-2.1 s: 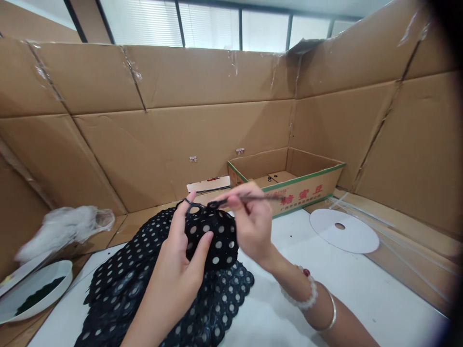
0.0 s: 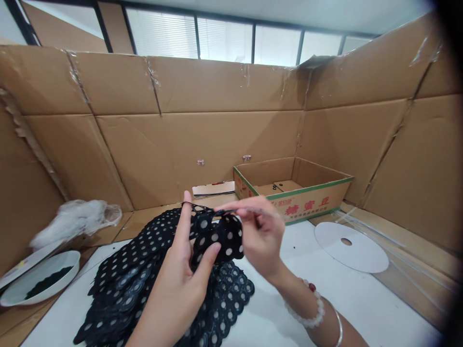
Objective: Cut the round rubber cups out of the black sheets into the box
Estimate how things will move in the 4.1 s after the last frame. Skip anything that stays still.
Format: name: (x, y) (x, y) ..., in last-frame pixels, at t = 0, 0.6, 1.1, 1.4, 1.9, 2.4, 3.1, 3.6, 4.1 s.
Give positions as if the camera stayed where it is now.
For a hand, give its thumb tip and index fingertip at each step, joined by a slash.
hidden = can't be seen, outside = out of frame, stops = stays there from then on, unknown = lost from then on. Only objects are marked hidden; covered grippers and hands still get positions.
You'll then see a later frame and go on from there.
black perforated sheet: (213, 234) (221, 248) (223, 254) (202, 234) (195, 235) (197, 235) (204, 224) (217, 236) hidden
metal tweezers: (250, 211) (313, 172) (268, 202) (255, 275) (210, 288) (204, 288) (232, 279) (265, 234) (295, 167)
left hand: (219, 236)/(186, 194) (220, 253)/(204, 212) (202, 268)/(198, 222) (194, 254)/(182, 210) (192, 252)/(173, 210) (192, 254)/(169, 208) (210, 244)/(179, 202) (224, 246)/(196, 208) unknown
right hand: (241, 207)/(232, 213) (295, 166)/(290, 168) (246, 207)/(237, 211) (216, 274)/(206, 274) (209, 280)/(204, 286) (203, 269)/(193, 280) (213, 245)/(204, 249) (239, 225)/(233, 226) (294, 167)/(293, 169)

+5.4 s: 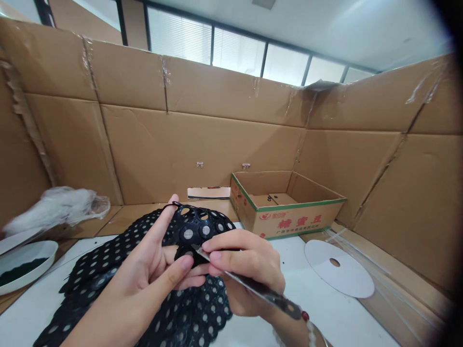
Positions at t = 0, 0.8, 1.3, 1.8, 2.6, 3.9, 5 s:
black perforated sheet: (199, 229) (203, 220) (214, 230) (204, 232) (187, 235) (192, 224) (207, 237)
metal tweezers: (247, 282) (213, 304) (245, 307) (383, 219) (221, 310) (209, 289) (236, 200)
left hand: (197, 251)/(170, 203) (210, 259)/(164, 201) (231, 256)/(174, 208) unknown
right hand: (217, 269)/(210, 271) (209, 258)/(215, 289) (242, 252)/(229, 249) (328, 201)/(322, 201) (207, 266)/(198, 266) (205, 247)/(207, 263) (229, 200)/(226, 206)

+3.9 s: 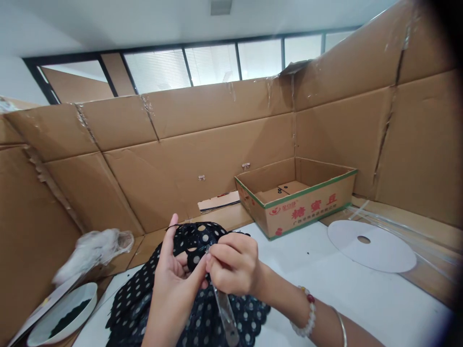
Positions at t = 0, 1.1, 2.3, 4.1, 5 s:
black perforated sheet: (197, 241) (216, 249) (218, 247) (186, 233) (186, 233)
metal tweezers: (222, 299) (234, 206) (234, 208) (248, 295) (232, 312)
left hand: (215, 252)/(175, 217) (226, 247)/(195, 222) (213, 242)/(197, 224) (200, 261)/(153, 238) (197, 260)/(160, 246)
right hand: (211, 260)/(217, 274) (228, 208)/(227, 214) (229, 205)/(233, 217) (225, 274)/(221, 279) (212, 277)/(208, 286)

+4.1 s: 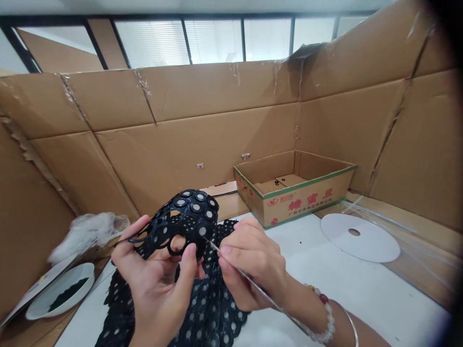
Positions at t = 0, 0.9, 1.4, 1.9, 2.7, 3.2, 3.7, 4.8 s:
black perforated sheet: (184, 220) (185, 220) (187, 220) (181, 221) (154, 219) (154, 251) (156, 320) (189, 254)
metal tweezers: (250, 281) (231, 297) (230, 290) (241, 250) (301, 169) (278, 173) (264, 259) (237, 231)
small black round cutout: hidden hidden hidden (200, 237) (284, 162) hidden hidden hidden
left hand: (199, 247)/(150, 224) (195, 246)/(158, 231) (189, 245)/(192, 247) (200, 247)/(190, 246) (164, 229)/(133, 209) unknown
right hand: (226, 261)/(222, 265) (212, 264)/(207, 271) (210, 255)/(206, 267) (211, 242)/(208, 246) (289, 166)/(288, 168) (266, 173)/(266, 169) (248, 283)/(250, 273) (216, 234)/(231, 253)

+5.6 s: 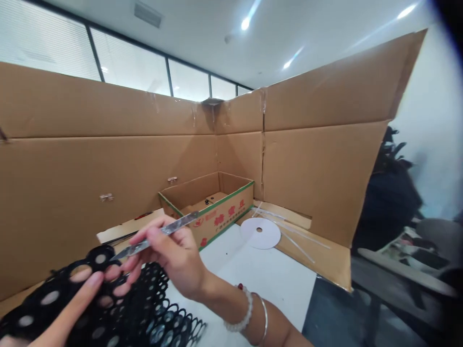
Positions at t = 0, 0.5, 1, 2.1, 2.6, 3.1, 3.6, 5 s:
black perforated sheet: (87, 299) (63, 328) (64, 329) (108, 307) (123, 313) (132, 327) (140, 323) (122, 333)
metal tweezers: (158, 234) (131, 306) (120, 327) (149, 275) (166, 223) (156, 232) (158, 231) (158, 242)
right hand: (141, 236)/(133, 247) (91, 322)/(87, 318) (84, 320)/(87, 312) (127, 267)/(118, 274) (139, 234)/(154, 237) (135, 241)/(151, 241) (133, 241)/(150, 239) (127, 257)/(124, 266)

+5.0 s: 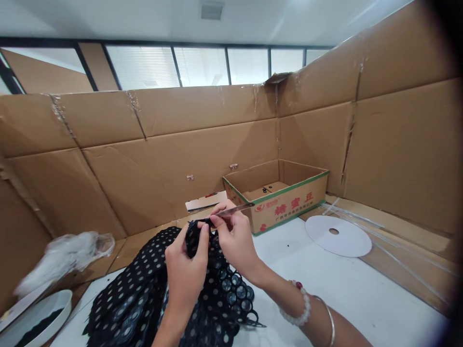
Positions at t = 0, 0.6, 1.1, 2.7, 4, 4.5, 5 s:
black perforated sheet: (213, 265) (218, 256) (152, 242) (229, 228) (185, 222) (203, 270) (204, 247)
metal tweezers: (231, 210) (243, 193) (360, 195) (247, 184) (276, 211) (268, 249) (238, 229)
small black round cutout: hidden (223, 207) (325, 162) hidden hidden hidden hidden
left hand: (208, 225)/(208, 229) (216, 226)/(214, 233) (168, 225)/(163, 227) outside/(250, 284) (173, 222)/(174, 216) unknown
right hand: (212, 215)/(211, 221) (224, 196)/(230, 202) (321, 166)/(321, 168) (247, 187)/(244, 180) (255, 189)/(253, 171) (213, 249)/(215, 253) (213, 225)/(224, 229)

